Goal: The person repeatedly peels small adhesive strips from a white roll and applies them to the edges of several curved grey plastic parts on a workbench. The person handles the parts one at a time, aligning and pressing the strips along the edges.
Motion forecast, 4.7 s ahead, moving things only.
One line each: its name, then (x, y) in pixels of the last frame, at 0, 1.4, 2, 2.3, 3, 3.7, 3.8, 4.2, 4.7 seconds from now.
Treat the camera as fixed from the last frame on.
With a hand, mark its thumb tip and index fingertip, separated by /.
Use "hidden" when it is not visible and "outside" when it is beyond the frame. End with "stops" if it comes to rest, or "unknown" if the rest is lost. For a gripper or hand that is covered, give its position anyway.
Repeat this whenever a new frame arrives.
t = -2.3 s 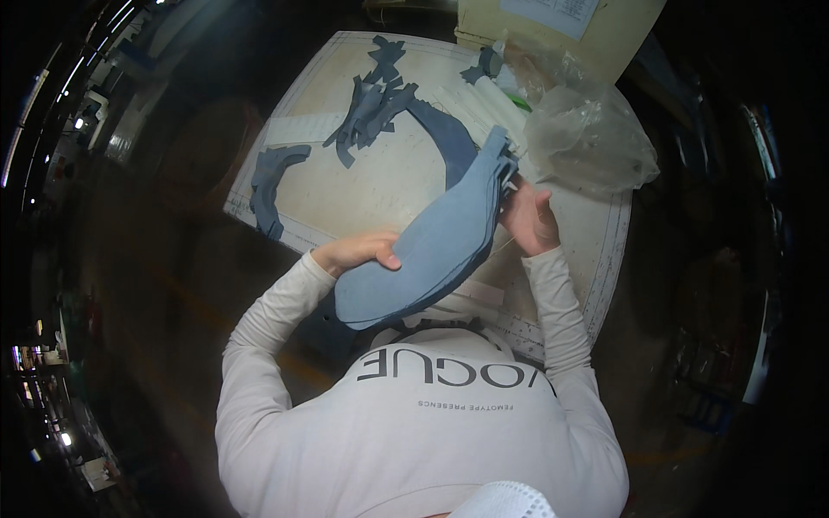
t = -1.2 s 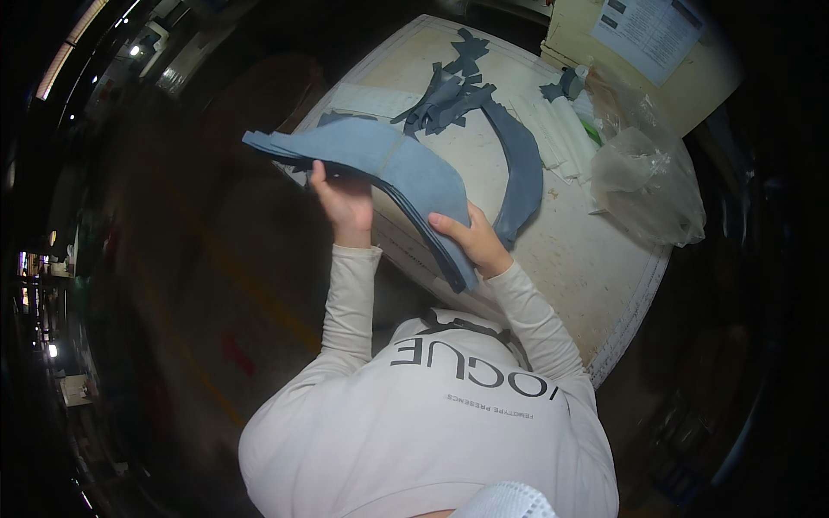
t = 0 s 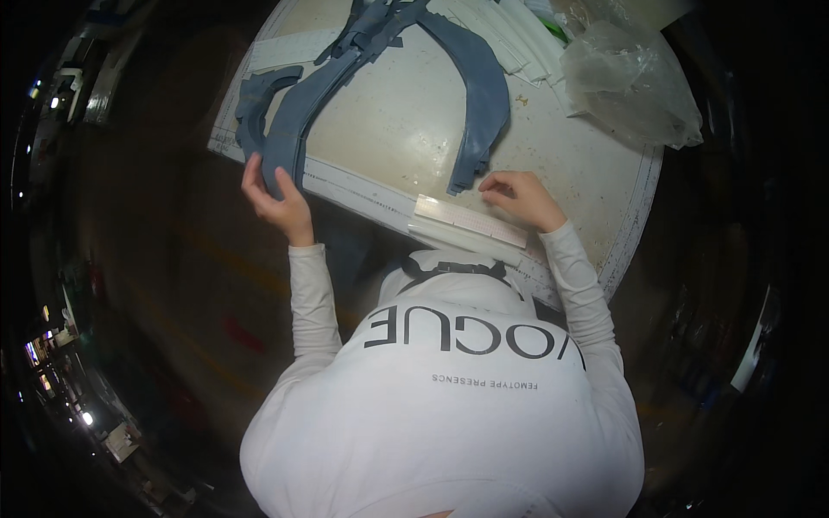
stack of curved grey pieces: (293, 114) (307, 105) stops
white curled sticker sheet: (469, 225) (448, 217) (451, 225) stops
thin stack of curved grey pieces: (483, 75) (483, 75) (483, 75) (483, 75) (483, 75) (483, 75) (483, 75) (483, 75) (499, 86)
left hand: (278, 168)/(258, 158) (460, 197)/(455, 200) (460, 201)/(457, 205) (461, 205)/(456, 209) (469, 191)/(468, 182) (453, 171)/(449, 172) (457, 171)/(450, 171) (455, 158)/(449, 156) (459, 170)/(453, 168)
right hand: (484, 197)/(483, 188) (493, 200)/(495, 192) (486, 206)/(486, 174) (485, 203)/(494, 164) (491, 189)/(506, 150) (469, 179)/(473, 174) (467, 180)/(472, 176) (475, 174)/(480, 174) (468, 178)/(472, 176)

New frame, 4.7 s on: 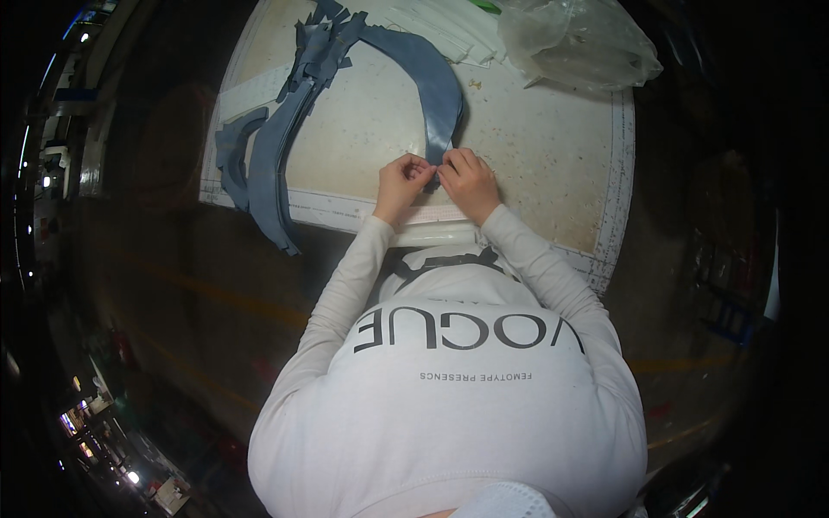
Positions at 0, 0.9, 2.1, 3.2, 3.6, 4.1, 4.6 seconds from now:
left hand: (433, 169)/(427, 168) (427, 139)/(431, 124) (436, 158)/(436, 142) (437, 177)/(440, 149) (428, 149)/(429, 131) (438, 162)/(438, 148) (426, 160)/(435, 146)
right hand: (442, 174)/(445, 171) (453, 150)/(452, 146) (444, 154)/(440, 142) (466, 158)/(463, 151) (449, 158)/(448, 143) (453, 149)/(457, 137) (439, 175)/(439, 165)

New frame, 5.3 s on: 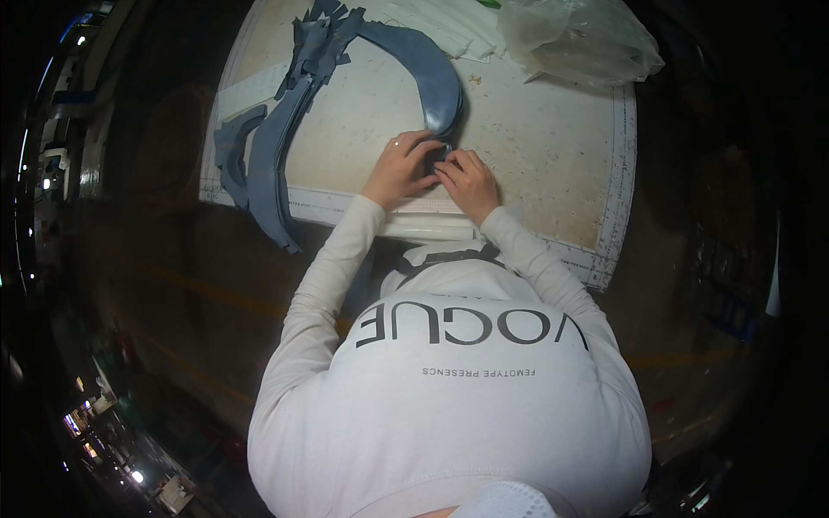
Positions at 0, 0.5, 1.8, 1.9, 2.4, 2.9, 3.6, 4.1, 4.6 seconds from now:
left hand: (433, 178)/(439, 145) (433, 178)/(439, 144) (440, 178)/(440, 148) (442, 176)/(440, 149) (417, 135)/(423, 123) (434, 163)/(437, 148) (426, 153)/(426, 137) (442, 163)/(437, 148) (429, 136)/(429, 126)
right hand: (439, 175)/(439, 167) (438, 173)/(440, 166) (442, 166)/(445, 161) (448, 158)/(452, 154) (447, 166)/(443, 156) (450, 161)/(451, 153) (456, 151)/(456, 142) (458, 143)/(457, 136) (458, 92)/(461, 81)

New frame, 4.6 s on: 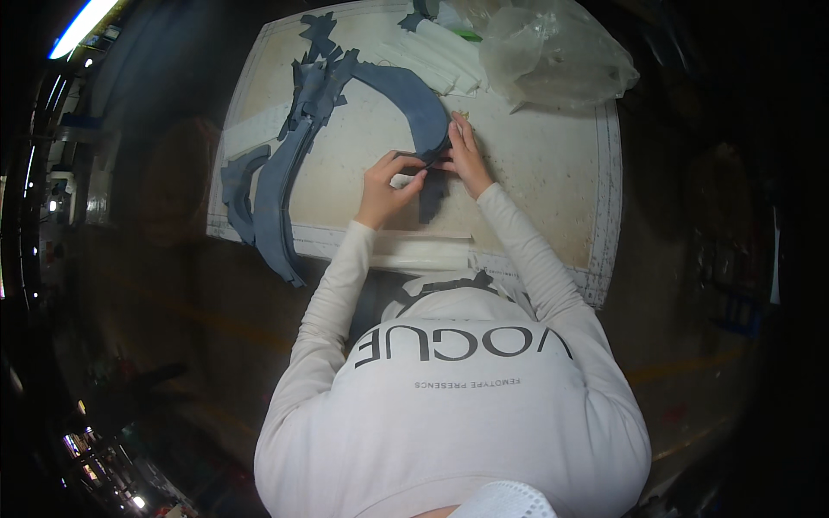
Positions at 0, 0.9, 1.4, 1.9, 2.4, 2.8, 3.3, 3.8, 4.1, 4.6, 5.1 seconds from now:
white curled sticker sheet: (420, 251) (435, 233) (431, 237) (432, 243) (431, 246) (430, 250) (430, 256) (428, 248) (427, 252) (436, 249) (435, 248)
thin stack of curved grey pieces: (420, 104) (517, 138) (525, 145) stops
left hand: (422, 172)/(421, 163) (431, 220)/(428, 215) (429, 218)/(426, 222) (432, 224)/(425, 227) (434, 227)/(429, 231) (444, 236)/(440, 233) (441, 232)/(442, 232) (431, 232)/(428, 230) (428, 228)/(428, 229) (435, 230)/(435, 222) (425, 201)/(419, 201)
right hand: (447, 128)/(450, 117) (527, 202)/(528, 178) (463, 208)/(464, 201) (462, 215)/(462, 210) (455, 218)/(449, 186) (450, 225)/(430, 199) (450, 230)/(425, 216) (463, 223)/(438, 183) (446, 224)/(421, 202) (447, 203)/(442, 183) (431, 208)/(436, 203)

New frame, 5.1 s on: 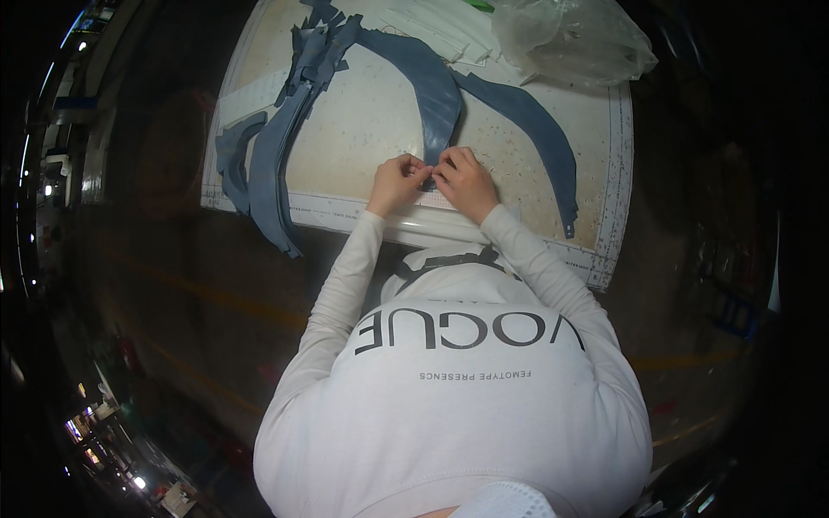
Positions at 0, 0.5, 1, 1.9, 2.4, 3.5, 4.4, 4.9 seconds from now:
left hand: (428, 170)/(422, 171) (438, 180)/(430, 162) (437, 184)/(427, 157) (428, 154)/(440, 147) (449, 159)/(438, 146) (434, 153)/(435, 141) (432, 172)/(436, 148) (422, 152)/(430, 143)
right hand: (435, 178)/(440, 173) (449, 166)/(454, 162) (436, 172)/(455, 161) (449, 155)/(450, 150) (464, 151)/(464, 142) (457, 154)/(459, 146) (464, 153)/(463, 141) (436, 174)/(434, 163)

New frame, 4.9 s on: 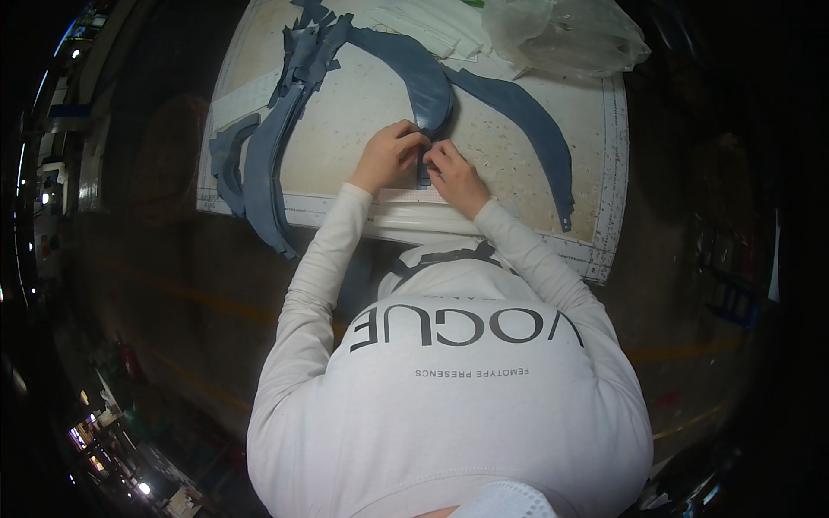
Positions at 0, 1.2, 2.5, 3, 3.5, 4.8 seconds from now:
left hand: (415, 149)/(423, 140) (426, 172)/(428, 146) (417, 153)/(423, 144) (425, 155)/(424, 141) (409, 147)/(413, 140) (412, 142)/(415, 136)
right hand: (430, 171)/(428, 160) (434, 171)/(433, 162) (436, 156)/(438, 150) (451, 149)/(453, 137) (428, 171)/(417, 161) (444, 144)/(435, 140)

